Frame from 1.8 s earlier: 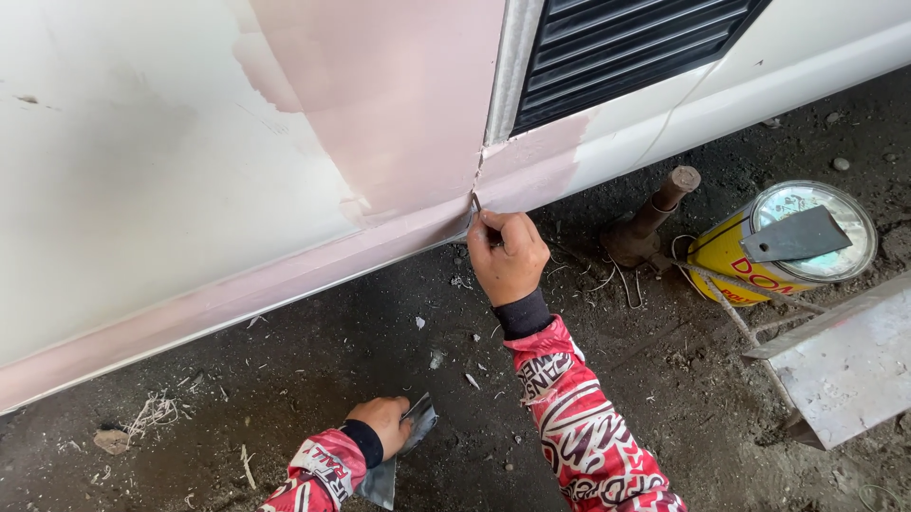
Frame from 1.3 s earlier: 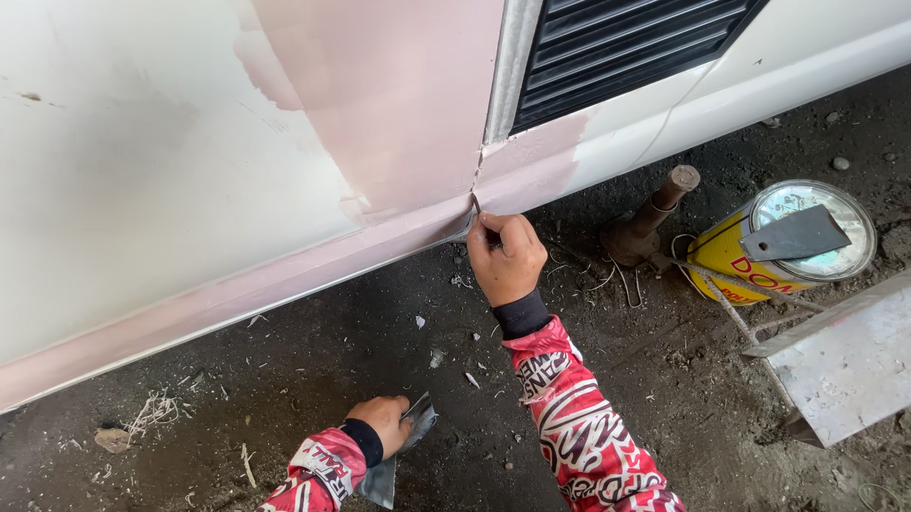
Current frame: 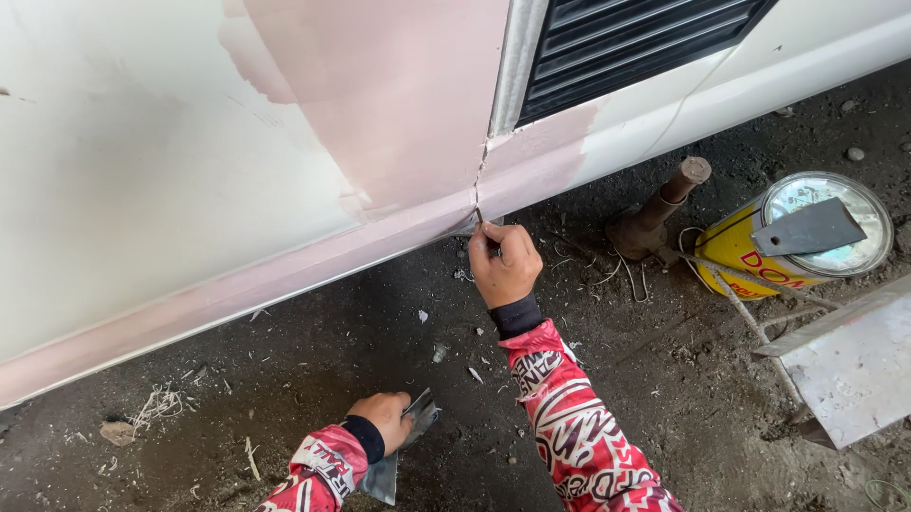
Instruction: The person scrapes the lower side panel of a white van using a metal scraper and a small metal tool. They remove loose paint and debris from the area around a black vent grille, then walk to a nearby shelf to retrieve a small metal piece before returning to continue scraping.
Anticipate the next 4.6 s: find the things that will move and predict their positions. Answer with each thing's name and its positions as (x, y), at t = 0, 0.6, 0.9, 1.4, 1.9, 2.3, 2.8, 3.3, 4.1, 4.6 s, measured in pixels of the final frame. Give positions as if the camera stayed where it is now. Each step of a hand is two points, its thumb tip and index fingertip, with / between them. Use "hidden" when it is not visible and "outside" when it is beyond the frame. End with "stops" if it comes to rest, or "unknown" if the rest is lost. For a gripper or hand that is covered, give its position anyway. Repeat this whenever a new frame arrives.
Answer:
small thin metal blade: (480, 219) (478, 222) (477, 224) (476, 228) (477, 229) (478, 229) (466, 240) (479, 234) (473, 244) (483, 234)
right hand: (482, 227)/(489, 231) (481, 230)/(489, 236) (478, 232)/(488, 239) (478, 237)/(486, 242) (475, 237)/(485, 240) (476, 233)/(481, 227) (465, 243)/(469, 244) (478, 239)/(485, 237) (465, 245)/(471, 252) (487, 246)/(489, 240)

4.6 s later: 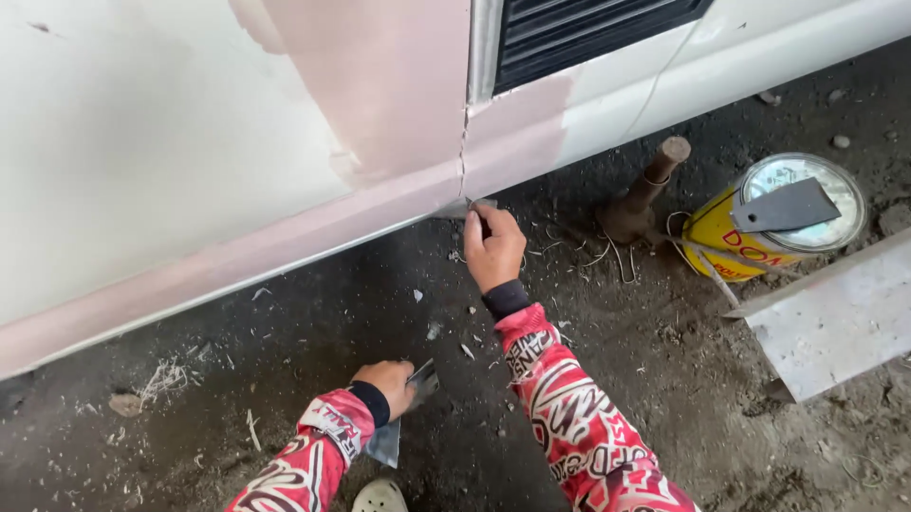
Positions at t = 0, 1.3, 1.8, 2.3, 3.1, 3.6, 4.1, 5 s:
small thin metal blade: (471, 206) (470, 148) (469, 186) (478, 172) (466, 165) (468, 191) (464, 224) (468, 157)
right hand: (475, 217)/(477, 212) (473, 159)/(479, 159) (472, 195)/(477, 193) (483, 188)/(490, 189) (467, 178)/(474, 176) (468, 201)/(477, 202) (467, 232)/(475, 229) (472, 169)/(479, 168)

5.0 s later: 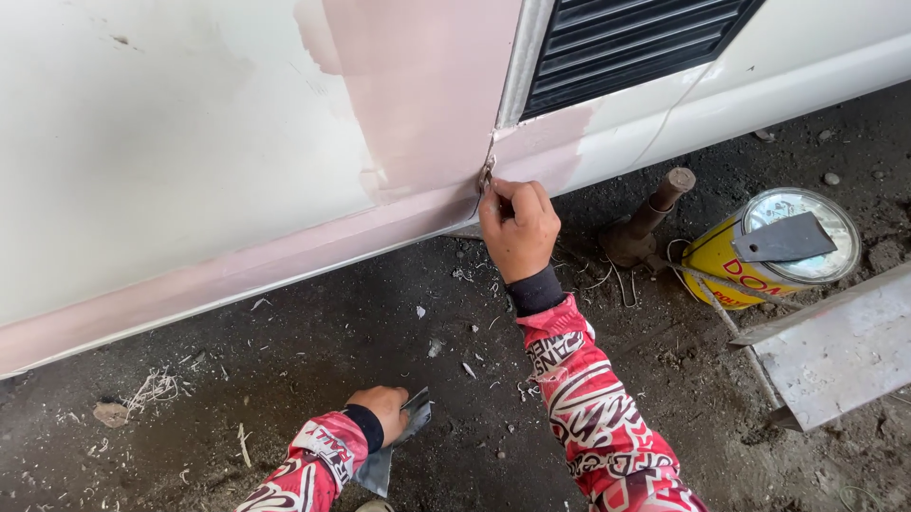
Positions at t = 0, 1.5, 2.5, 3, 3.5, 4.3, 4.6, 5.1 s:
small thin metal blade: (488, 175) (490, 156) (559, 127) (526, 137) (544, 162) (512, 176) (505, 150) (498, 143)
right hand: (490, 187)/(498, 186) (493, 173)/(501, 174) (563, 137)/(567, 128) (527, 147)/(532, 140) (550, 175)/(572, 130) (508, 193)/(516, 158) (509, 166)/(520, 166) (499, 160)/(512, 164)

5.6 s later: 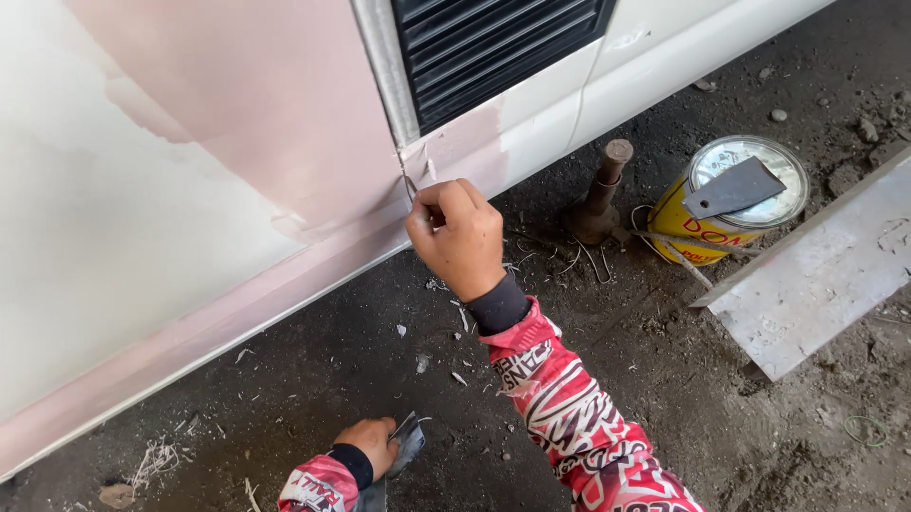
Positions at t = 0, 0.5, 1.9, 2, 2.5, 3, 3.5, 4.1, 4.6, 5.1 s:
small thin metal blade: (411, 189) (412, 189) (420, 231) (427, 247) (413, 201) (406, 179) (405, 171) (408, 180) (409, 186) (410, 190)
flat metal scrapers: (399, 454) (398, 454) (383, 487) stops
left hand: (395, 443)/(390, 434) (395, 444)/(390, 436) (383, 476)/(375, 471) (383, 475)/(376, 469) (382, 479)/(375, 477) stops
right hand: (415, 202)/(424, 201) (415, 205)/(420, 201) (424, 238)/(431, 236) (428, 248)/(436, 247) (419, 213)/(428, 212) (411, 191)/(418, 190) (410, 183)/(418, 184) (413, 190)/(421, 194) (413, 194)/(423, 199) (414, 201)/(424, 206)

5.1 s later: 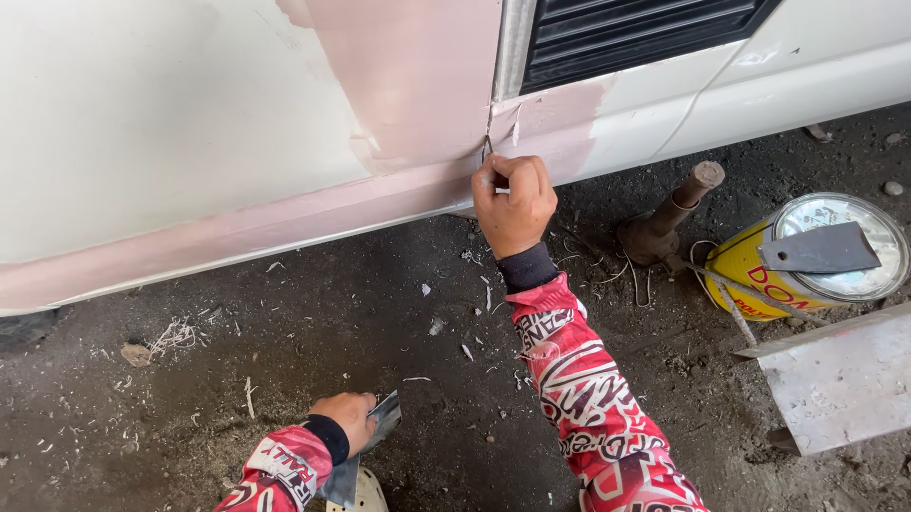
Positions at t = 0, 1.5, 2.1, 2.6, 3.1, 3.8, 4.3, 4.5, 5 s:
small thin metal blade: (490, 148) (486, 167) (485, 178) (487, 186) (486, 192) (485, 199) (485, 201) stops
right hand: (490, 161)/(498, 168) (486, 179)/(495, 185) (485, 189)/(493, 196) (486, 197)/(494, 202) (484, 200)/(494, 206) (484, 207)/(492, 210) (484, 210)/(492, 213) stops

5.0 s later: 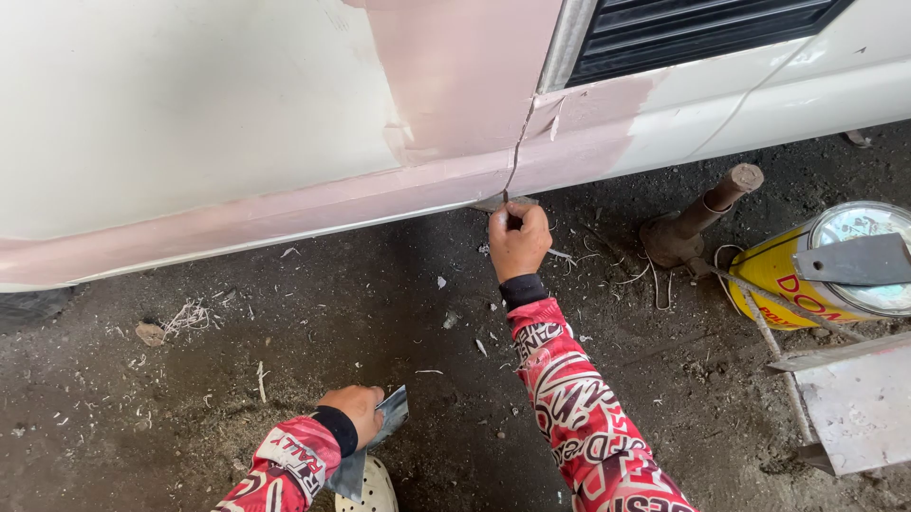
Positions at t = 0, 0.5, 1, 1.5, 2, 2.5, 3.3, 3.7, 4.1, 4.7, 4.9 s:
small thin metal blade: (505, 199) (500, 225) (528, 163) (535, 121) (530, 117) (527, 113) (517, 146) (519, 187) (519, 160) (515, 156) (512, 190)
right hand: (503, 206)/(513, 212) (493, 231)/(499, 235) (538, 176)/(545, 172) (531, 135)/(543, 142) (525, 131)/(540, 139) (524, 131)/(538, 138) (515, 162)/(525, 165) (518, 196)/(527, 202) (518, 171)/(530, 177) (515, 171)/(525, 174) (515, 193)/(524, 195)

